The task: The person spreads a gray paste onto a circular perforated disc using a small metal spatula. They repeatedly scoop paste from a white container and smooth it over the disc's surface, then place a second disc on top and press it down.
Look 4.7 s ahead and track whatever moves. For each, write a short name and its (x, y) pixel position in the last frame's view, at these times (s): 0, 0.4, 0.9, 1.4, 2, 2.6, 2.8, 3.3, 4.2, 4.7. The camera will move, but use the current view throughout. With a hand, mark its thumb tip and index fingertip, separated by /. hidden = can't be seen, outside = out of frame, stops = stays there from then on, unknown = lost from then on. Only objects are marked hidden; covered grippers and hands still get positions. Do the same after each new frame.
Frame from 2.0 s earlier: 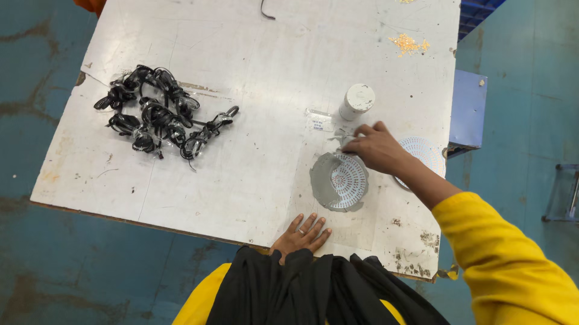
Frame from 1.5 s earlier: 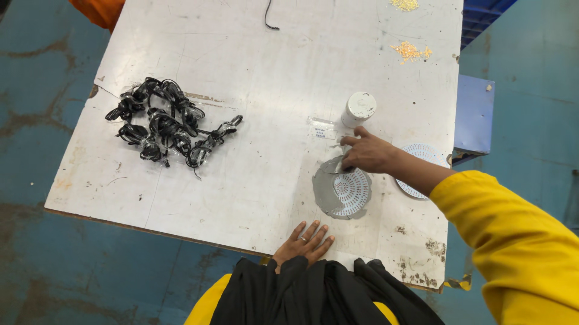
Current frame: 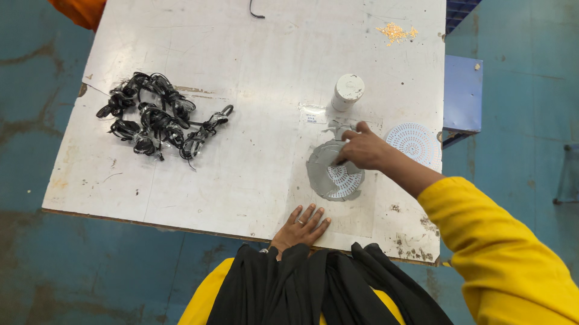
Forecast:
small metal spatula: (337, 163) (353, 173) (350, 189) (343, 164) (338, 157) (328, 182) (338, 192) (334, 166) (350, 164) (346, 191)
left hand: (316, 249)/(330, 217) (323, 228)/(336, 211) (326, 246)/(333, 212) (323, 247)/(333, 211) (316, 243)/(332, 210) (315, 238)/(334, 209) (315, 239)/(334, 209) (314, 237)/(334, 208) (314, 232)/(335, 206) (316, 241)/(335, 208)
right hand: (348, 155)/(332, 166) (364, 171)/(346, 172) (363, 194)/(345, 188) (358, 164)/(338, 164) (344, 158)/(329, 153) (346, 181)/(325, 182) (346, 188)/(331, 192) (347, 166)/(329, 163) (362, 167)/(343, 160) (358, 197)/(343, 183)

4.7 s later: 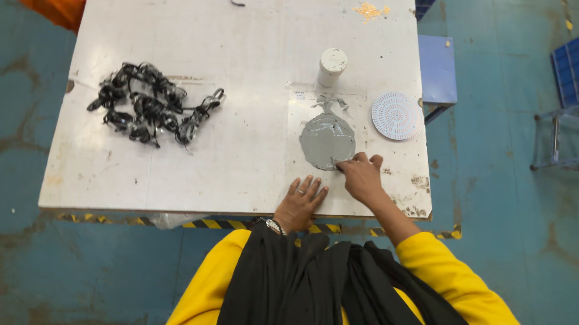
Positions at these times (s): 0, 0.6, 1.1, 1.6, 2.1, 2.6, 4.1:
small metal spatula: (338, 166) (304, 137) (323, 161) (349, 151) (324, 158) (317, 149) (335, 114)
left hand: (315, 219)/(330, 184) (325, 199)/(335, 182) (310, 208)/(323, 180) (303, 204)/(319, 179) (304, 205)/(318, 179) stops
right hand: (350, 170)/(335, 159) (318, 130)/(300, 135) (329, 154)/(316, 163) (352, 147)/(344, 153) (326, 148)/(314, 157) (322, 144)/(314, 154) (347, 111)/(321, 110)

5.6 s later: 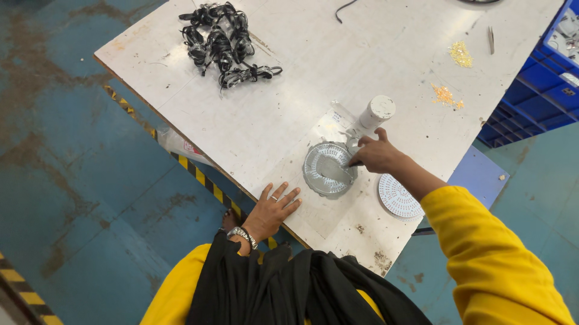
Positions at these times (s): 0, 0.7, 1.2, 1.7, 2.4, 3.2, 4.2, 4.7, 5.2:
small metal spatula: (351, 165) (362, 155) (313, 161) (340, 198) (349, 170) (327, 174) (345, 180) (359, 160) (373, 129)
left hand: (280, 211)/(303, 198) (281, 208)/(305, 196) (285, 212)/(308, 198) (280, 212)/(305, 198) (279, 212)/(302, 199) (282, 219)/(305, 201) (277, 215)/(300, 200) (286, 235)/(298, 201) (280, 222)/(284, 213)
right hand: (353, 164)/(346, 168) (367, 154)/(354, 161) (320, 160)/(316, 163) (348, 199)/(343, 198) (353, 163)/(342, 167) (326, 179)/(320, 182) (350, 177)/(341, 182) (363, 165)/(350, 162) (367, 136)/(400, 101)

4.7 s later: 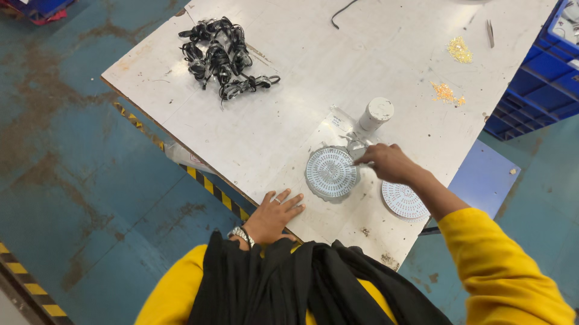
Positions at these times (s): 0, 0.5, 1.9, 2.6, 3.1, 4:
small metal spatula: (361, 162) (373, 131) stops
clear plastic stencil sheet: (331, 175) (331, 175) (340, 173) (358, 165) (353, 171) (359, 147)
white perforated disc: (331, 173) (331, 173) (331, 173) (305, 149) (297, 133) (317, 53)
left hand: (293, 241)/(303, 206) (287, 227)/(290, 218) (312, 192)/(323, 194) (350, 185)/(348, 183) (336, 207)/(325, 204) (324, 141)/(341, 145)
right hand: (366, 166)/(353, 165) (369, 137)/(400, 101) (354, 238)/(364, 232) (349, 181)/(364, 174) (307, 165)/(309, 169) (406, 211)/(460, 227)

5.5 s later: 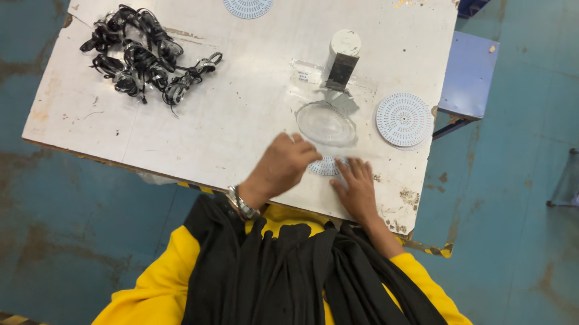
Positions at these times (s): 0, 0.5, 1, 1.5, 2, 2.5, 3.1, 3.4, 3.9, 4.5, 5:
clear plastic stencil sheet: (326, 125) (326, 144) (330, 148) (328, 151) stops
white perforated disc: (329, 152) (323, 138) (326, 150) (324, 143) stops
left hand: (304, 158)/(317, 160) (299, 190)/(302, 185) (305, 202)/(310, 192) (302, 203)/(308, 192) (306, 208)/(310, 193) stops
right hand: (333, 182)/(338, 162) (336, 188)/(349, 168) (338, 182)/(359, 157) (339, 183)/(356, 157) (353, 179)/(361, 152) (343, 180)/(359, 153) (341, 184)/(360, 153) (343, 184)/(359, 152) (343, 179)/(358, 151) (352, 181)/(363, 154) (345, 178)/(352, 162)

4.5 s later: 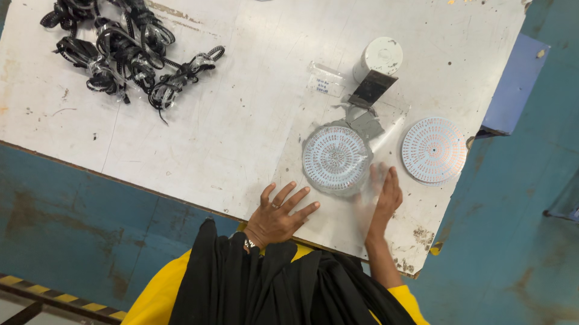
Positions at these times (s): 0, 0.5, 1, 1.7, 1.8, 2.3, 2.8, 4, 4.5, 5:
right hand: (359, 193)/(375, 166) (352, 189)/(362, 173) (353, 193)/(363, 173) (356, 193)/(376, 169) (352, 192)/(379, 169) (351, 189)/(374, 170) (351, 189)/(380, 171) (351, 191)/(384, 173) stops

